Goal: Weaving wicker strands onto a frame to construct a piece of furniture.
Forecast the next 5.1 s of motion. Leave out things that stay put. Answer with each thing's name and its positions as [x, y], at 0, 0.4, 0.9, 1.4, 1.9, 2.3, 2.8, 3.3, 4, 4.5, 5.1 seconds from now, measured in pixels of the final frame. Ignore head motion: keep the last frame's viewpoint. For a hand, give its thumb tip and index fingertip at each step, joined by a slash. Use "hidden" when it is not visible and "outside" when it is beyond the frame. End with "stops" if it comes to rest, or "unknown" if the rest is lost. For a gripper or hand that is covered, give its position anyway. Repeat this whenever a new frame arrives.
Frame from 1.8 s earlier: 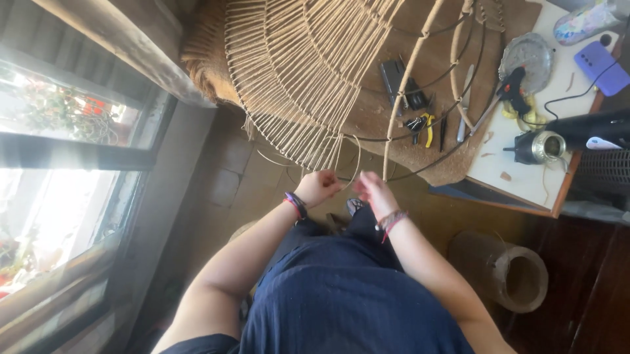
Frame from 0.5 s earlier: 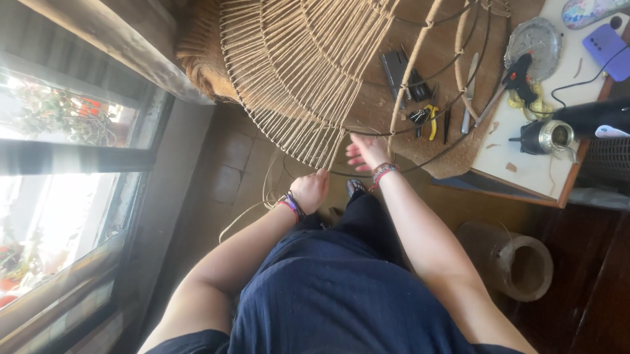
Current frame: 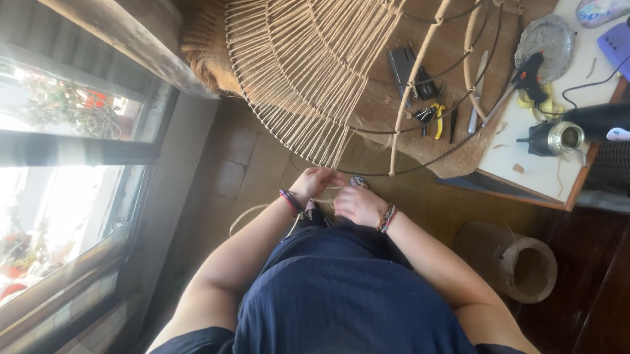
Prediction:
long tan wicker strand: [327, 201] [360, 127] [335, 176] [338, 188] [370, 158] [342, 195] [334, 204] [344, 201] [318, 205] [338, 157] [349, 148]
left hand: [328, 172]/[340, 177] [336, 174]/[337, 186] [336, 173]/[340, 178] [333, 181]/[327, 183] [334, 167]/[343, 178] [334, 182]/[330, 184] [333, 181]/[334, 184] [334, 169]/[343, 180] [333, 173]/[344, 174] [335, 172]/[332, 177] [337, 142]/[343, 138]
right hand: [335, 208]/[335, 208] [361, 130]/[355, 138] [338, 173]/[339, 173] [358, 173]/[349, 182] [349, 211]/[347, 212] [373, 164]/[365, 176] [355, 197]/[355, 202] [358, 220]/[354, 225] [351, 201]/[350, 206] [345, 142]/[344, 150] [348, 155]/[345, 159]

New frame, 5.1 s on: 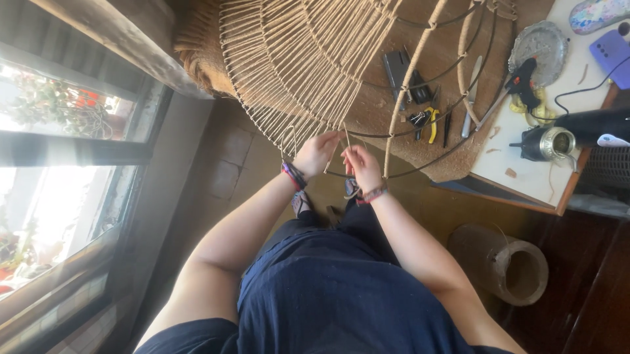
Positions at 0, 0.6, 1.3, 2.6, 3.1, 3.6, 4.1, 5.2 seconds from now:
long tan wicker strand: [348, 146] [281, 162] [313, 141] [388, 79] [398, 125] [425, 140] [398, 151] [380, 159]
left hand: [336, 139]/[341, 135] [323, 162]/[327, 144] [352, 145]/[351, 126] [379, 70]/[376, 76] [375, 145]/[372, 156] [375, 128]/[371, 126] [375, 149]/[369, 141] [382, 139]/[377, 141]
right hand: [346, 152]/[343, 156] [369, 149]/[360, 141] [348, 104]/[343, 104] [397, 83]/[394, 78] [414, 97]/[412, 102] [466, 88]/[448, 86] [432, 124]/[418, 115] [398, 154]/[392, 157]

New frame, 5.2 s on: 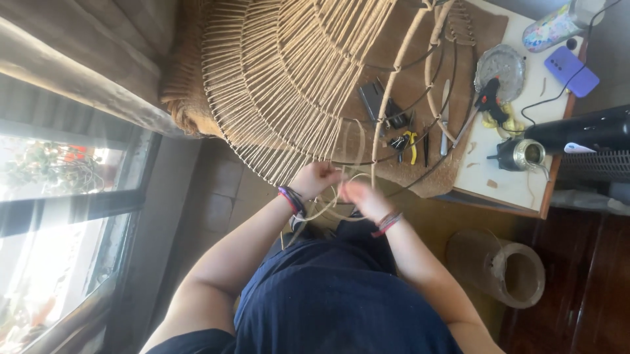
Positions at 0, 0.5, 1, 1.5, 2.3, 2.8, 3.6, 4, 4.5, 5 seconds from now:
long tan wicker strand: [337, 195] [350, 188] [356, 180] [348, 172] [349, 178] [349, 167] [335, 187] [335, 201] [331, 215] [337, 133]
left hand: [336, 175]/[333, 177] [338, 185]/[327, 175] [331, 180]/[323, 176] [341, 176]/[327, 177] [331, 183]/[323, 166] [328, 176]/[321, 175] [338, 168]/[332, 182] [334, 165]/[338, 181] [318, 178]/[328, 157] [328, 175]/[331, 144]
right hand: [353, 189]/[348, 192] [368, 151]/[353, 147] [369, 153]/[357, 149] [358, 128]/[352, 134] [366, 143]/[353, 134] [380, 137]/[364, 131] [349, 183]/[341, 182] [352, 209]/[350, 217] [355, 222]/[352, 222] [343, 121]/[343, 116]

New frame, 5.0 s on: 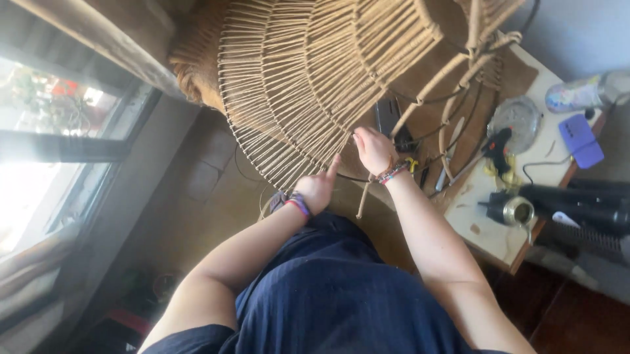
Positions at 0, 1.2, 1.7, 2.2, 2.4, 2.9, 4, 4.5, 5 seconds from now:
long tan wicker strand: [345, 146] [338, 187] [345, 161] [373, 159] [345, 174] [348, 166] [356, 195] [344, 185] [347, 185]
left hand: [325, 184]/[336, 155] [406, 91]/[399, 82] [407, 93]/[402, 95] [350, 154]/[351, 156] [361, 139]/[364, 154] [353, 144]/[355, 158] [347, 166]/[346, 157] [354, 152]/[351, 159] [356, 152]/[353, 165]
right hand: [354, 135]/[354, 130] [382, 103]/[380, 106] [405, 90]/[384, 98] [430, 135]/[412, 129] [341, 194]/[337, 207] [348, 182]/[348, 189] [390, 171]/[374, 165] [353, 198]/[347, 204] [358, 201]/[351, 209]

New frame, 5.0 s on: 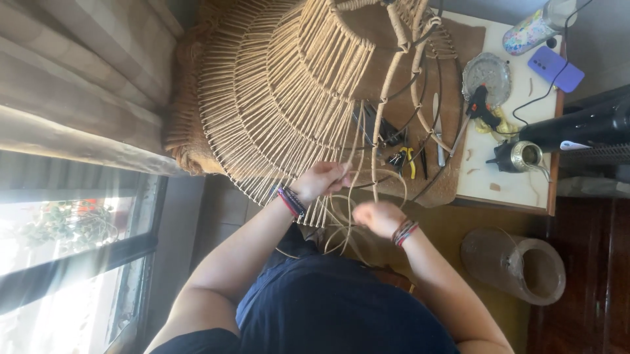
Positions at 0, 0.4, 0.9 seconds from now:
right hand: [366, 212]/[362, 222] [360, 209]/[358, 217] [375, 155]/[351, 155]

